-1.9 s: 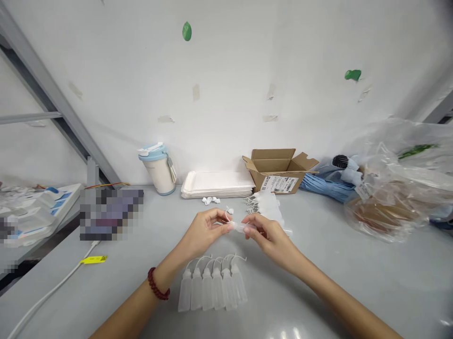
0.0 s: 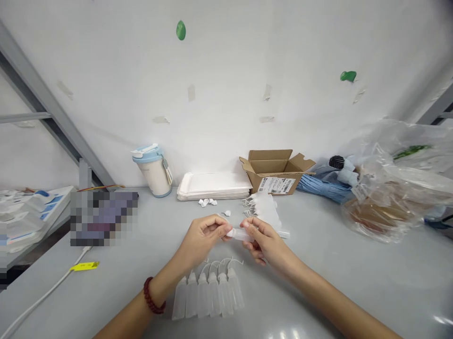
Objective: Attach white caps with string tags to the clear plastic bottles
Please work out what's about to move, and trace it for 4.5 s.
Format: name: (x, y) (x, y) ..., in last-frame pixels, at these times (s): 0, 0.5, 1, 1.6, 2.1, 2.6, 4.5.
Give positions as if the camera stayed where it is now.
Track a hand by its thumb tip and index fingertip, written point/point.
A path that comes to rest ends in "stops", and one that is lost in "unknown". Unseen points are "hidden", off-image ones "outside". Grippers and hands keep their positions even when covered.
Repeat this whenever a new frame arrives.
clear plastic bottle: (242, 234) (243, 233) (242, 232) (242, 231) (241, 229) (242, 230) (269, 235)
white bottle cap: (230, 232) (231, 230) (230, 230) (230, 229) (231, 229) (232, 231) (257, 230)
left hand: (233, 227)/(230, 233) (234, 233)/(235, 237) (235, 233)/(235, 234) (233, 231)/(226, 246) (234, 230)/(233, 249) (234, 230)/(232, 250) unknown
right hand: (243, 220)/(245, 230) (244, 219)/(246, 229) (244, 220)/(245, 229) (240, 227)/(245, 237) (245, 224)/(243, 229) (244, 225)/(241, 226) (257, 213)/(253, 223)

